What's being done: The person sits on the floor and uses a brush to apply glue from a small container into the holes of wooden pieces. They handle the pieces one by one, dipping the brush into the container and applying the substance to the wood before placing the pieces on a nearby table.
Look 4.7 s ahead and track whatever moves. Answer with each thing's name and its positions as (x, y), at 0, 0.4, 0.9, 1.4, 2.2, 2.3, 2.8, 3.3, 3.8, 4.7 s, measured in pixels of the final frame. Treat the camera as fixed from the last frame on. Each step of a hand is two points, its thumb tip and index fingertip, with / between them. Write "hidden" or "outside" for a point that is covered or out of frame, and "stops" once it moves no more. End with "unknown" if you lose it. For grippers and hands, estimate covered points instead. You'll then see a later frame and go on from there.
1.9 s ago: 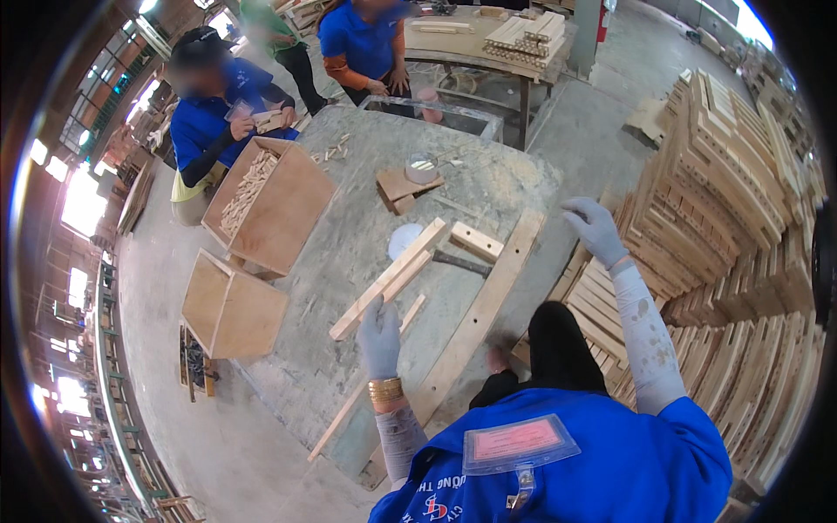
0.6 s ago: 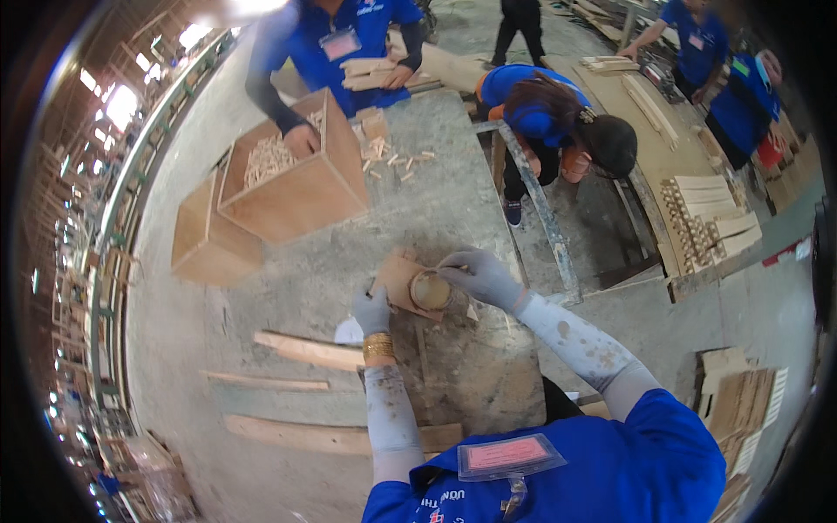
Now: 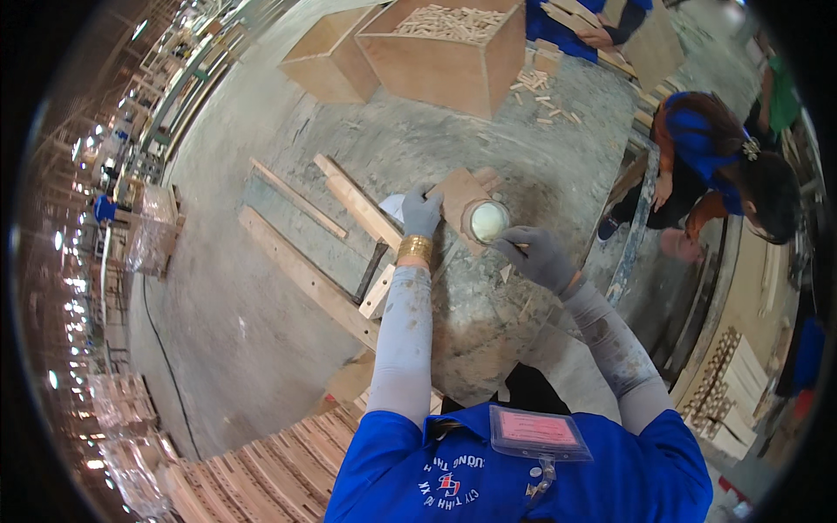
bundle of curved wooden pieces: hidden (390, 421) (390, 421) (389, 415) (396, 405) (397, 404) (406, 400) (316, 411) (317, 251) (337, 227)
left hand: (436, 193)/(432, 189) (466, 239)/(453, 224) (424, 414)/(422, 413) (413, 413)/(416, 414) (400, 405)/(409, 401) (405, 403)/(412, 400) (430, 403)/(429, 394) (339, 424)/(340, 412) (306, 279)/(311, 270) (388, 325)/(365, 300)
right hand: (504, 239)/(503, 239) (543, 187)/(541, 185) (333, 308)/(322, 284) (393, 397)/(393, 387) (396, 389)/(401, 380) (395, 387)/(400, 379) (403, 397)/(406, 386) (317, 416)/(314, 394) (314, 259)/(333, 244) (546, 214)/(540, 207)

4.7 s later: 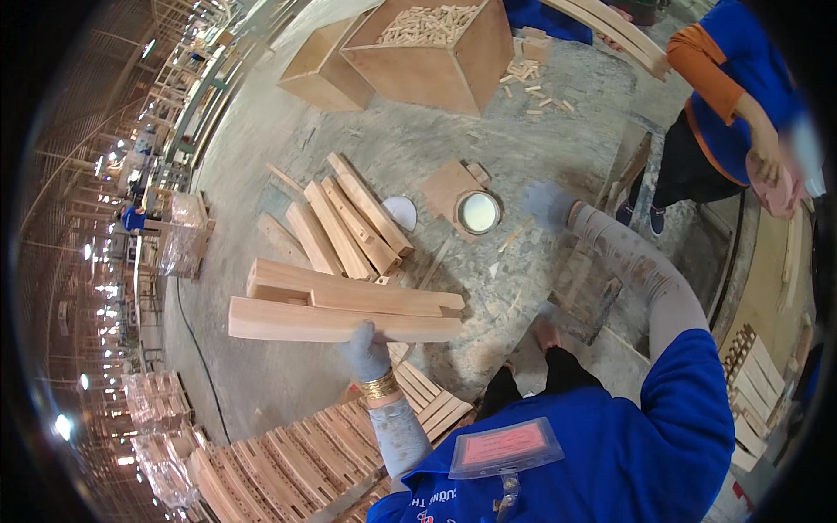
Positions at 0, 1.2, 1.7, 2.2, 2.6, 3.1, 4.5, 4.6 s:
thin wooden glue brush: hidden (487, 218) (526, 216) (504, 228) (486, 176) (249, 286) (253, 305) (254, 305)
pair of drilled wooden pieces: (347, 303) (365, 302) (368, 309) (372, 315) (387, 307) (405, 308) stops
left hand: (361, 324)/(347, 301) (417, 322)/(355, 282) (424, 323)/(335, 291) (418, 317)/(368, 302) (444, 322)/(343, 289) (463, 328)/(362, 277) (463, 332)/(361, 286) (461, 332)/(362, 284)
right hand: (536, 213)/(530, 206) (477, 215)/(487, 215) (510, 218)/(506, 218) (533, 224)/(523, 226) (515, 141)/(517, 157) (233, 319)/(281, 283) (235, 327)/(285, 298) (231, 318)/(283, 292)

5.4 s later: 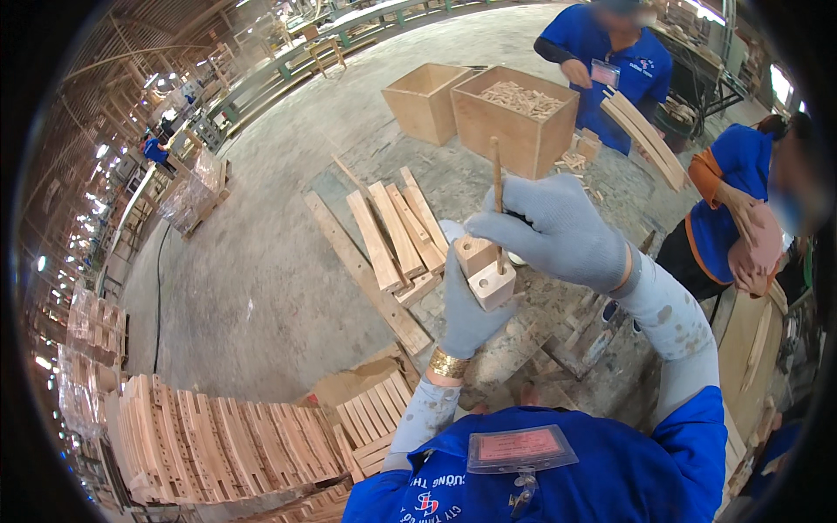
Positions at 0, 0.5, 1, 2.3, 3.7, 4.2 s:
thin wooden glue brush: (498, 203) (551, 167) (553, 174) (554, 193) (544, 267) (538, 264)
pair of drilled wooden pieces: (485, 272) (485, 268) (482, 267) (479, 267) (385, 297) (392, 292)
left hand: (521, 294)/(470, 242) (518, 299)/(450, 240) (515, 299)/(443, 242) (512, 297)/(439, 246) (379, 297)/(376, 285) (371, 292)/(377, 278)
right hand: (481, 229)/(510, 223) (521, 182)/(528, 185) (522, 185)/(532, 193) (536, 183)/(528, 187) (542, 267)/(541, 264) (555, 266)/(553, 269)

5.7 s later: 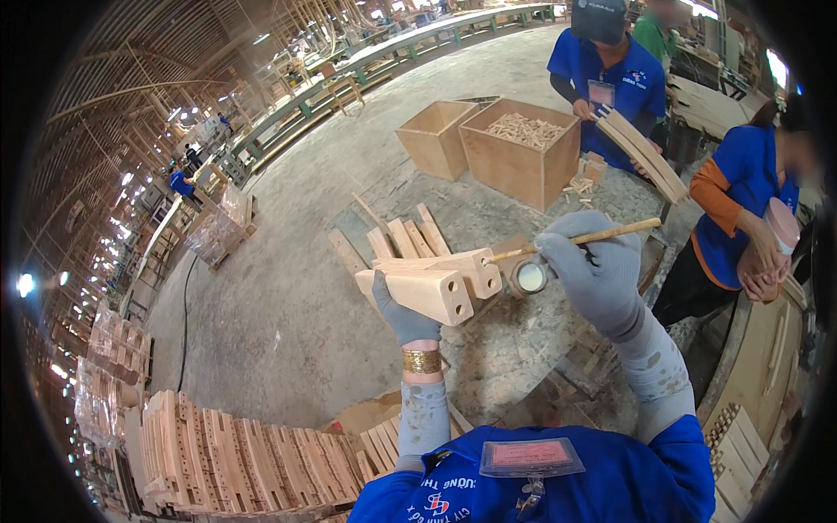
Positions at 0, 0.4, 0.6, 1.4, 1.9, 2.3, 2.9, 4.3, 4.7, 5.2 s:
thin wooden glue brush: (573, 241) (597, 230) (587, 246) (585, 273) (603, 269) (552, 271) (558, 270) (566, 254) (550, 282) (586, 246)
left hand: (377, 272)/(398, 256) (371, 273)/(393, 257) (371, 273)/(394, 255) (372, 273)/(392, 253) (368, 275)/(386, 258) (372, 279)/(383, 268) (370, 283)/(385, 269) (378, 278)/(399, 264) (367, 285)/(386, 272) (383, 275)/(399, 260)
right hand: (542, 245)/(542, 239) (589, 218)/(584, 223) (571, 249)/(568, 245) (565, 280)/(565, 277) (604, 276)/(600, 268) (546, 268)/(550, 272) (580, 268)/(571, 274) (566, 253)/(561, 257) (546, 282)/(545, 283) (602, 238)/(584, 247)

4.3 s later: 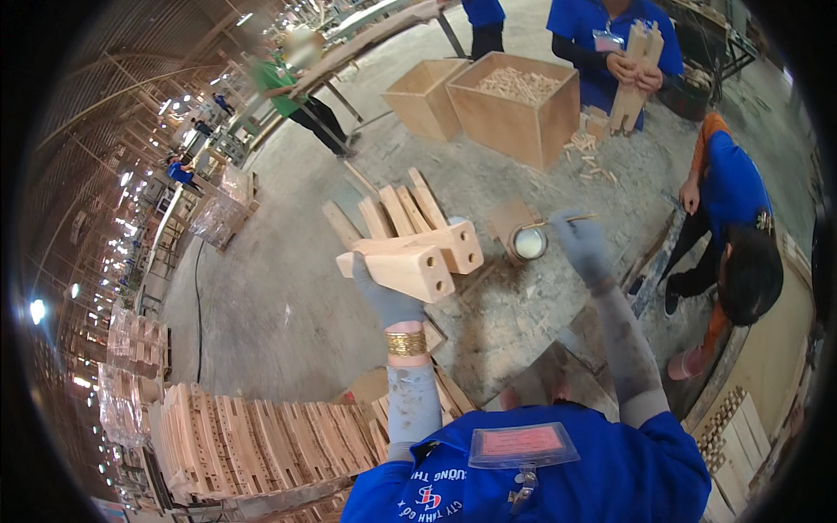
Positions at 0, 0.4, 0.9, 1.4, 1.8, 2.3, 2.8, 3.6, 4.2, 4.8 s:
thin wooden glue brush: (560, 221) (546, 248) (580, 215) (569, 267) (572, 291) (550, 358) (578, 334) (557, 237) (565, 245) (631, 209)
pair of drilled wooden pieces: (412, 261) (404, 269) (412, 258) (420, 255) (414, 258) (418, 260) (430, 257) (417, 250) (424, 242) (468, 217)
left hand: (355, 258)/(377, 241) (345, 265)/(365, 249) (360, 254)/(379, 235) (369, 247)/(393, 224) (362, 249)/(387, 226) (357, 249)/(380, 225) (378, 245)/(402, 222) (390, 249)/(394, 229) (390, 229)/(400, 211) (404, 209)/(430, 189)
right hand: (560, 220)/(555, 224) (542, 249)/(542, 250) (598, 207)/(577, 216) (545, 270)/(539, 267) (543, 297)/(542, 289) (572, 306)/(568, 295) (562, 350)/(563, 334) (547, 238)/(546, 238) (563, 238)/(558, 245) (617, 198)/(609, 200)

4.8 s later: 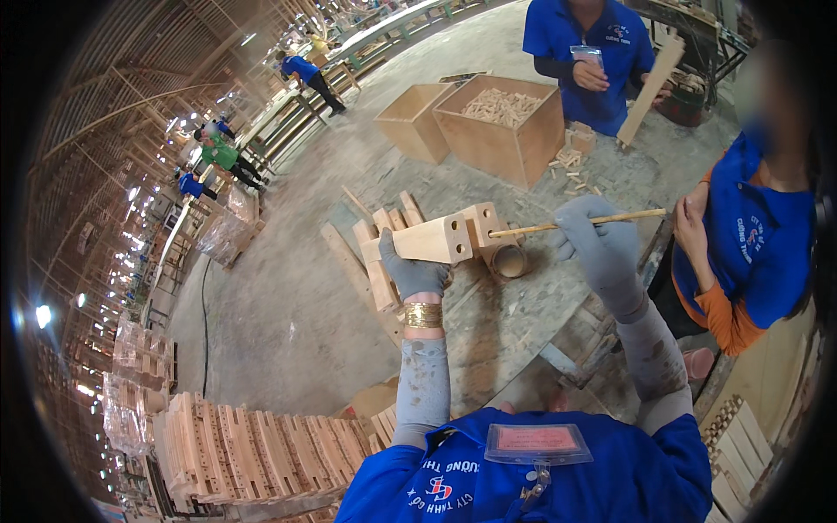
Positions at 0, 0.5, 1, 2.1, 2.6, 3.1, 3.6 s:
thin wooden glue brush: (578, 224) (615, 222) (687, 274) hidden hidden (529, 265) (540, 282)
pair of drilled wooden pieces: (438, 238) (455, 226) (553, 212) (542, 228) stops
pair of drilled wooden pieces: hidden hidden (373, 267) (375, 268) (373, 265) (389, 303) (389, 302)
left hand: (382, 232)/(406, 213) (406, 216)/(430, 203) (552, 196)/(535, 202) (383, 287)/(370, 284) (373, 282)/(383, 279) (384, 315)/(403, 305) (373, 308)/(399, 290)
right hand: (563, 214)/(555, 217) (614, 209)/(600, 213) (699, 271)/(689, 264) (426, 293)/(414, 270) (433, 280)/(429, 265) (525, 263)/(530, 265) (545, 279)/(541, 278)

